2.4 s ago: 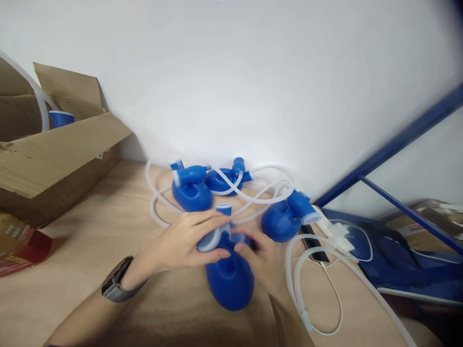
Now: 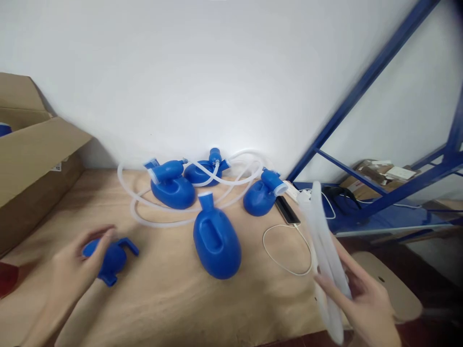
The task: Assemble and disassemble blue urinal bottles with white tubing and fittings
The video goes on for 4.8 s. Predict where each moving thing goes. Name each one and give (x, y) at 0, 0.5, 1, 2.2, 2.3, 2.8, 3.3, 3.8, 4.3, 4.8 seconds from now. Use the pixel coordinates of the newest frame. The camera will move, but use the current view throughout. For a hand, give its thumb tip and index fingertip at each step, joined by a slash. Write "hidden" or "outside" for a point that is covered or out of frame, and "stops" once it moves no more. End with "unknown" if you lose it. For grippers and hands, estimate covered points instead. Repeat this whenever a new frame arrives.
blue urinal bottle: (216, 242) (216, 242) (216, 242) (224, 256) (229, 258) stops
blue funnel receiver with handle: (109, 258) (111, 246) stops
white corrugated tube with cap: (327, 265) (160, 286) (224, 289) (248, 290) (246, 291) (217, 302) (219, 291) (223, 311) (256, 295) (246, 293)
left hand: (118, 232)/(118, 228) (176, 210)/(180, 217) (137, 232)/(125, 225) (163, 236)/(166, 217) (157, 235)/(163, 218) (158, 221)/(167, 215) (147, 210)/(160, 205) (179, 233)/(195, 231) (183, 236)/(192, 227) (182, 250)/(198, 223)

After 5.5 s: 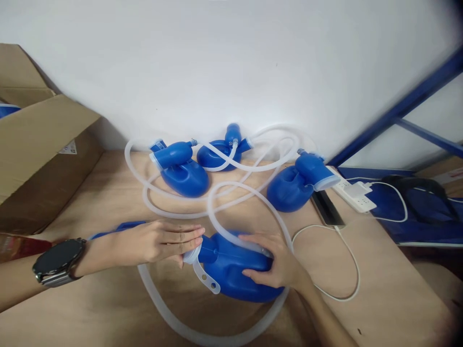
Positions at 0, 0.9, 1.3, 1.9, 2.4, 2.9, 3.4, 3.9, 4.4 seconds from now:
blue urinal bottle: (241, 268) (240, 274) (241, 268) (239, 267) (240, 272) (241, 273) (244, 280) stops
white corrugated tube with cap: (235, 340) outside (233, 333) (227, 338) outside outside outside outside outside
left hand: (182, 256)/(210, 243) (195, 279)/(210, 237) (200, 260)/(206, 231) (202, 266)/(204, 236) (203, 255)/(199, 238) (209, 267)/(202, 234) (211, 252)/(217, 243) (212, 252)/(215, 254) (211, 249)/(220, 245)
right hand: (244, 272)/(239, 238) (244, 277)/(238, 241) (242, 270)/(241, 239) (244, 276)/(240, 242) (246, 257)/(238, 232) (246, 255)/(238, 236) (216, 259)/(209, 237) (216, 259)/(213, 226) (218, 255)/(213, 232)

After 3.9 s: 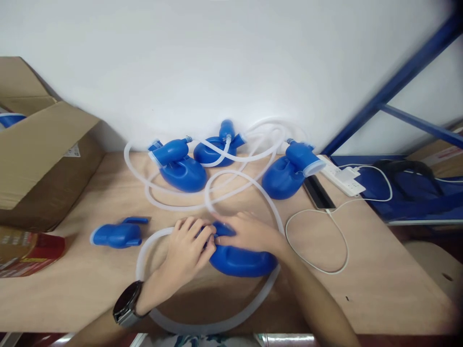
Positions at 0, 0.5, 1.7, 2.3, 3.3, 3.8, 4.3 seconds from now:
blue urinal bottle: (241, 254) (240, 254) (229, 253) stops
blue funnel receiver with handle: (118, 234) (118, 234) (95, 212) (141, 195) hidden (186, 208) (171, 198)
white corrugated tube with cap: (221, 327) (225, 323) hidden (112, 295) (134, 309) (195, 319) (233, 306)
left hand: (210, 234)/(213, 236) (209, 231)/(217, 228) (101, 226)/(85, 198) (140, 213)/(144, 186) unknown

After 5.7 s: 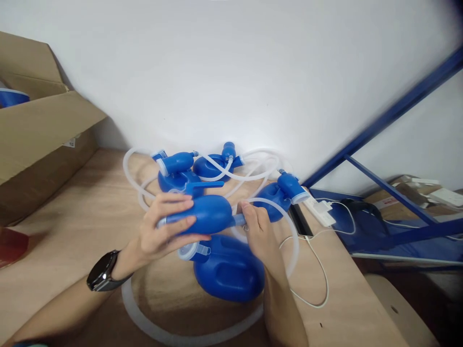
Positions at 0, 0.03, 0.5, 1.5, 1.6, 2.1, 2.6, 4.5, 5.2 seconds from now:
blue funnel receiver with handle: (200, 214) (199, 212) (194, 196) (186, 197) (186, 196) (182, 196) (187, 197) (190, 206) (182, 207)
white corrugated tube with cap: (210, 338) (210, 337) (288, 241) (276, 248) (280, 252) (268, 243) (271, 241) (288, 249) (287, 275)
left hand: (201, 233)/(192, 220) (202, 230)/(192, 212) (196, 194)/(188, 187) (189, 199)/(180, 187) (188, 200)/(179, 186) (190, 211)/(181, 190) (193, 212)/(184, 192) (176, 215)/(187, 220) (184, 216)/(177, 219)
right hand: (245, 202)/(237, 224) (244, 201)/(237, 223) (218, 219)/(210, 216) (222, 198)/(214, 204) (221, 198)/(214, 207) (221, 199)/(217, 217) (224, 196)/(220, 213) (227, 201)/(223, 212) (226, 210)/(224, 219)

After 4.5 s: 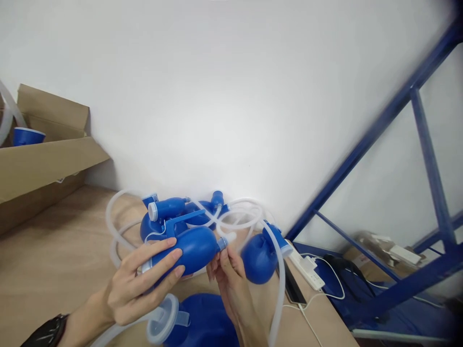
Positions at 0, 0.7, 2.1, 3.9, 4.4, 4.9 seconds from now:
blue urinal bottle: (203, 326) (203, 326) (203, 326) (206, 346) outside outside
blue funnel receiver with handle: (184, 253) (180, 252) (173, 255) hidden (228, 285) (232, 313)
white corrugated tube with cap: (279, 304) (282, 339) outside hidden outside outside
left hand: (167, 263)/(180, 269) (178, 264)/(175, 264) (173, 269)/(170, 257) unknown
right hand: (221, 247)/(214, 262) (221, 256)/(216, 270) (212, 259)/(209, 275) (236, 321)/(235, 292) (233, 318)/(233, 290) (232, 321)/(232, 294)

